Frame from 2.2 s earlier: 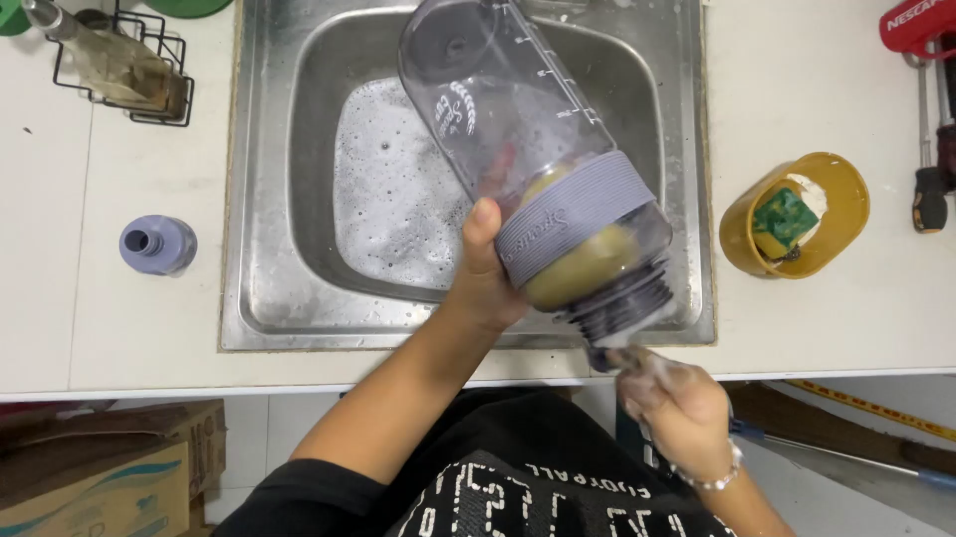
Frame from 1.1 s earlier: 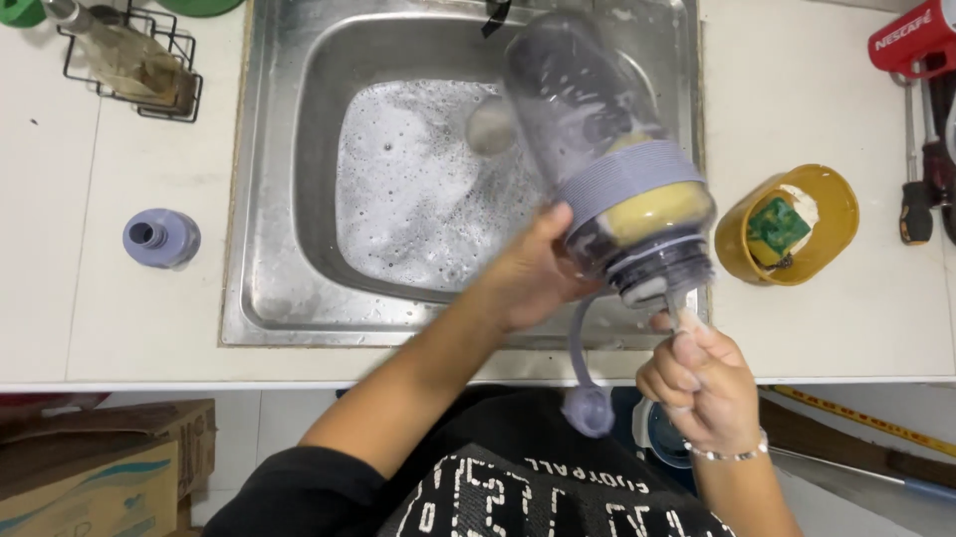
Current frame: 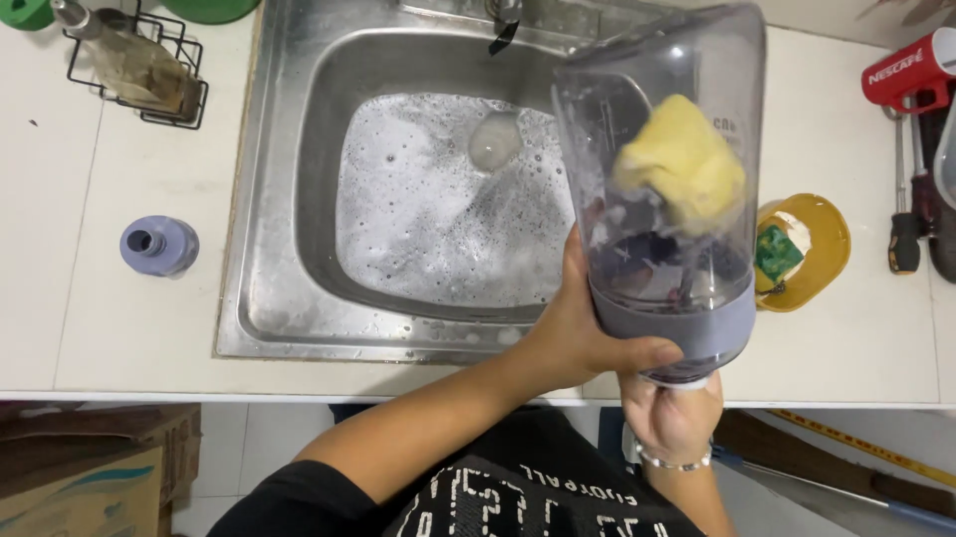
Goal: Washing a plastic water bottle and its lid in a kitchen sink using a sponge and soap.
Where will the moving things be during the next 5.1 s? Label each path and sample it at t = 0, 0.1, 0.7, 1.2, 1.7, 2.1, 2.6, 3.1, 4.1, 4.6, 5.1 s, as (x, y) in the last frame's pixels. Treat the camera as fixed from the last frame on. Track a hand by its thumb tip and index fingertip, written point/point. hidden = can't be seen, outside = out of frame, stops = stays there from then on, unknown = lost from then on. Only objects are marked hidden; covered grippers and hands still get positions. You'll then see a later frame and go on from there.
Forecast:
clear purple plastic water bottle with tethered cap: (665, 194) (651, 198) (594, 252) (616, 246) (616, 205) (852, 184) (639, 211) (621, 242) (630, 228) (537, 171) (533, 184)
yellow sponge: (683, 164) (662, 157) (505, 207) (529, 214) (527, 168) (918, 150) (611, 195) (596, 231) (556, 233) (546, 240) (527, 257)
metal fork: (687, 283) (679, 284) (582, 307) (606, 304) (702, 281) (798, 258) hidden hidden (629, 306) (599, 320) (604, 325)
left hand: (682, 355)/(605, 204) (674, 351)/(601, 209) (537, 253)/(499, 110) (553, 247)/(528, 117) (582, 220)/(482, 112) (622, 262)/(560, 115) (617, 285)/(519, 82) (551, 328)/(525, 97) (589, 268)/(542, 105) (478, 147)/(504, 115) (472, 124)/(522, 131)
right hand: (673, 353)/(658, 356) (667, 345)/(661, 322) (622, 387)/(632, 360) (660, 373)/(656, 342) (650, 337)/(640, 322) (725, 309)/(728, 289) (654, 339)/(651, 307) (654, 357)/(644, 320) (634, 361)/(633, 353) (620, 346)/(610, 325) (639, 369)/(628, 330)

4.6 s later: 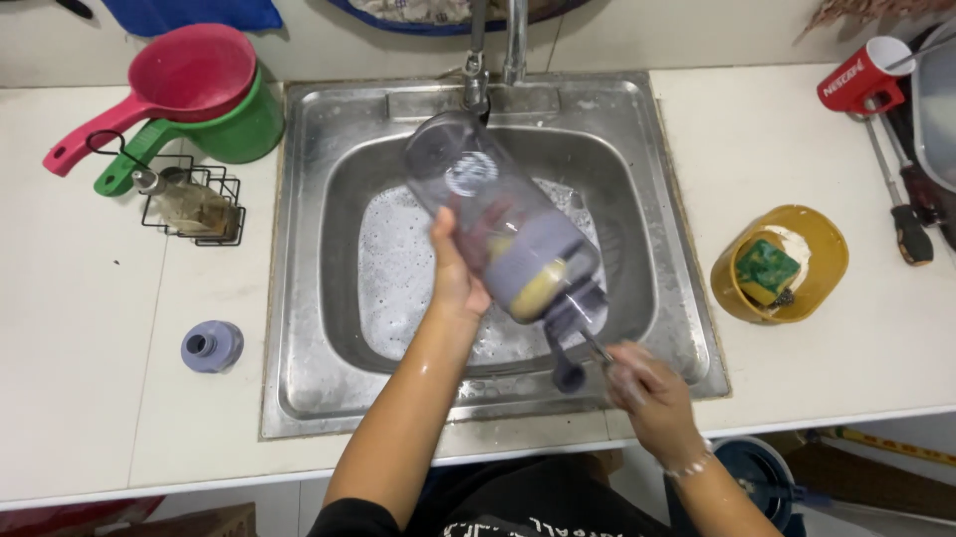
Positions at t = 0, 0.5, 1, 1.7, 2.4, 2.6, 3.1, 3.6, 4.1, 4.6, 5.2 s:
clear purple plastic water bottle with tethered cap: (503, 221) (506, 232) (514, 229) (503, 217) (519, 205) (498, 217) (456, 176) (517, 132) (477, 227) (360, 297) (197, 429)
yellow sponge: (532, 280) (509, 295) (510, 288) (551, 254) (544, 270) (547, 257) (497, 264) (531, 215) (458, 237) (358, 331) (307, 463)
metal fork: (595, 346) (589, 346) (588, 349) (574, 334) (607, 317) (592, 320) (628, 310) (701, 304) outside (797, 230) (454, 145)
left hand: (446, 210)/(472, 182) (442, 193)/(491, 193) (455, 185)/(504, 192) (492, 255)/(557, 250) (513, 258)/(539, 242) (518, 278)/(559, 250) (530, 278)/(499, 230) (582, 294)/(454, 162) (537, 258)/(434, 203) (453, 344)/(333, 323) (386, 468)/(244, 450)
right hand: (619, 368)/(605, 349) (631, 383)/(611, 346) (620, 387)/(610, 355) (578, 357)/(569, 351) (617, 325)/(618, 323) (604, 331)/(599, 338) (646, 326)/(647, 323) (715, 326)/(713, 329) outside (796, 199)/(787, 182) (429, 119)/(423, 122)

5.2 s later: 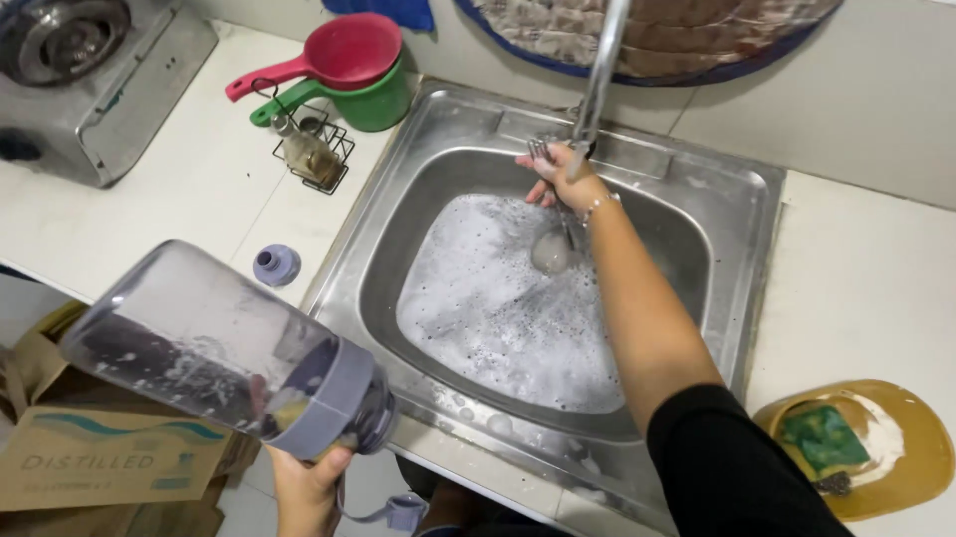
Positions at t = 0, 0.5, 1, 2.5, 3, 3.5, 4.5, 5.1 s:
clear purple plastic water bottle with tethered cap: (232, 351) (213, 326) (239, 310) (326, 285) (362, 290) (412, 295) (313, 243) (285, 200)
yellow sponge: (296, 415) (280, 383) (296, 376) (357, 359) (397, 357) (451, 355) (335, 301) (308, 278)
metal fork: (553, 186) (579, 245) (566, 217) hidden outside hidden hidden hidden
left hand: (346, 451)/(264, 380) (309, 409)/(256, 350) (326, 398)/(274, 341) (378, 399)/(370, 341) unknown
right hand: (537, 156)/(531, 157) (577, 146)/(562, 170) (567, 143)/(557, 157) (677, 243)/(667, 241) outside outside (505, 245)/(503, 244) (395, 317)/(384, 324)

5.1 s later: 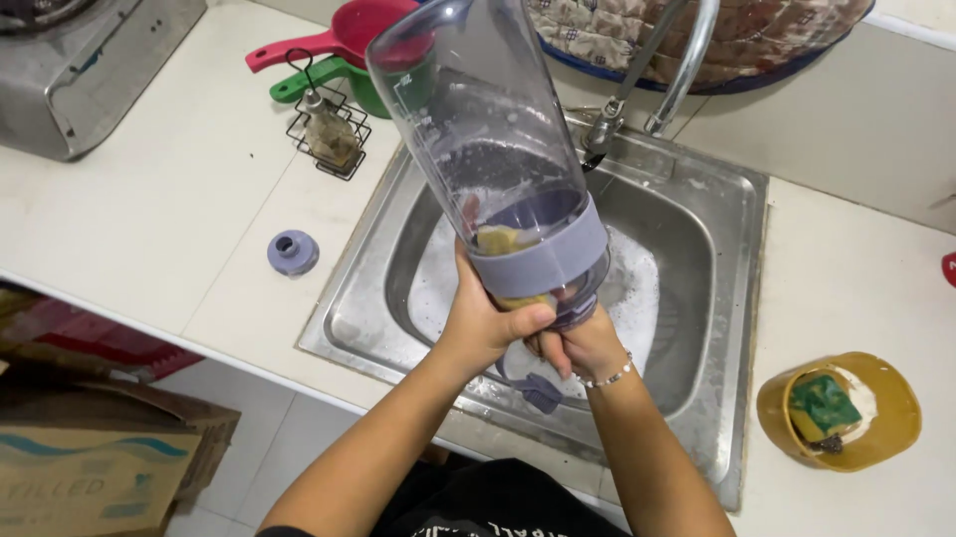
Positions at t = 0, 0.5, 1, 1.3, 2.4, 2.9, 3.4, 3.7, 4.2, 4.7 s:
clear purple plastic water bottle with tethered cap: (493, 164) (539, 192) (532, 191) (534, 199) (553, 200) (548, 187) (545, 193) (545, 186) (558, 186) (550, 167)
yellow sponge: (505, 251) (531, 269) (544, 299) (578, 324) (734, 324) (711, 322) (702, 305) (659, 321) (665, 318) (675, 280)
left hand: (545, 311)/(476, 202) (549, 342)/(514, 205) (536, 287)/(529, 227) (542, 263)/(533, 240) (484, 206)/(583, 222) (546, 263)/(573, 203) (546, 279)/(521, 187) (582, 303)/(509, 189) (592, 301)/(525, 193) (581, 273)/(537, 189)
right hand: (544, 298)/(525, 305) (538, 335)/(532, 342) (554, 332)/(565, 319) (579, 332)/(588, 323) (756, 321)/(752, 292) (730, 316)/(726, 304) (687, 307)/(706, 308) (639, 312)/(658, 318) (628, 311)/(648, 315) (650, 281)/(662, 280)

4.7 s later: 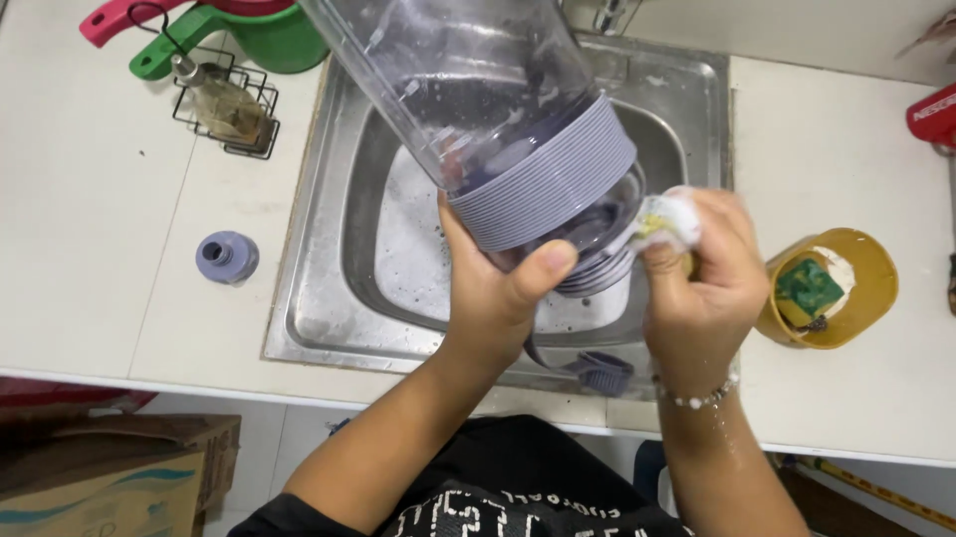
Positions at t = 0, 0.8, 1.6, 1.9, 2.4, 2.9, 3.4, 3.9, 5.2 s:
clear purple plastic water bottle with tethered cap: (500, 119) (528, 126) (548, 173) (581, 219) (566, 177) (500, 112) (495, 182) (519, 238) (570, 362)
yellow sponge: (665, 227) (741, 244) (756, 291) (782, 297) (717, 336) (653, 262) (611, 338) (632, 370) (668, 409)
left hand: (563, 248)/(489, 146) (488, 264)/(600, 178) (511, 267)/(630, 310) (469, 287)/(629, 282) (495, 311)/(589, 140) (568, 256)/(505, 170) (647, 278)/(630, 191) (565, 199)/(608, 162) (568, 305)/(589, 299)
right hand: (637, 233)/(649, 227) (773, 244)/(769, 235) (799, 290)/(788, 287) (817, 302)/(808, 280) (688, 326)/(722, 317) (635, 244)/(660, 210) (651, 247)/(633, 240) (651, 292)/(628, 270) (661, 353)/(652, 320)

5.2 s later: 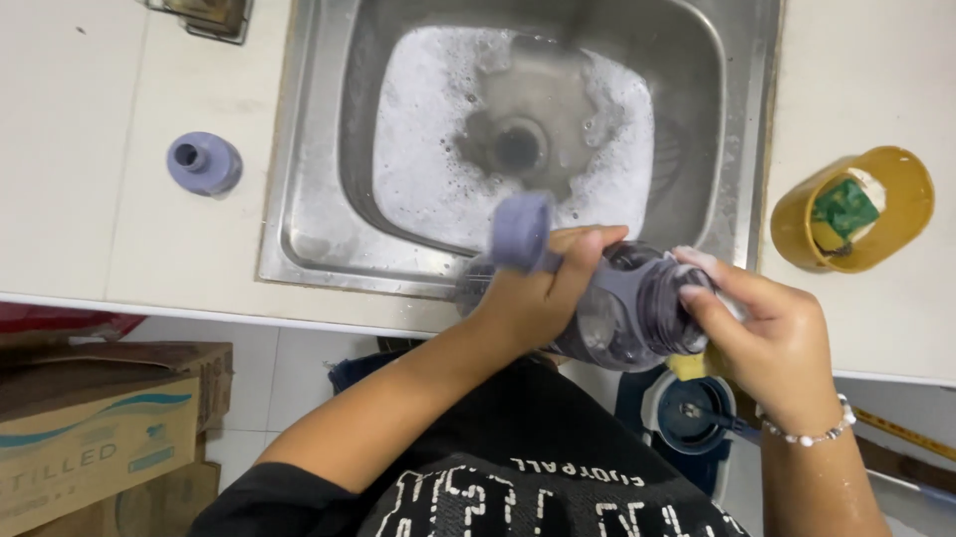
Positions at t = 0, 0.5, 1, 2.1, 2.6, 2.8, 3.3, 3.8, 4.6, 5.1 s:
clear purple plastic water bottle with tethered cap: (590, 306) (590, 329) (612, 347) (601, 354) (599, 354) (599, 349) (601, 349) (609, 332) (576, 230) (676, 239)
yellow sponge: (692, 355) (855, 273) (718, 304) (718, 302) (682, 346) (682, 335) (683, 310) (683, 286) (828, 239) (794, 224)
left hand: (593, 242)/(615, 235) (655, 296)/(668, 293) (640, 285)/(650, 296) (650, 290)/(631, 311) (664, 293)/(654, 305) (662, 295)/(616, 308) (663, 286)/(645, 300) (626, 239)/(645, 263) (487, 143)/(523, 129) (660, 235)/(622, 116)
right hand: (689, 296)/(681, 258) (875, 225)/(874, 232) (679, 328)/(697, 279) (722, 338)/(698, 301) (739, 390)/(672, 354) (717, 398)/(666, 366) (743, 375)/(660, 348) (720, 311)/(696, 295) (840, 236)/(847, 221) (770, 230)/(795, 216)

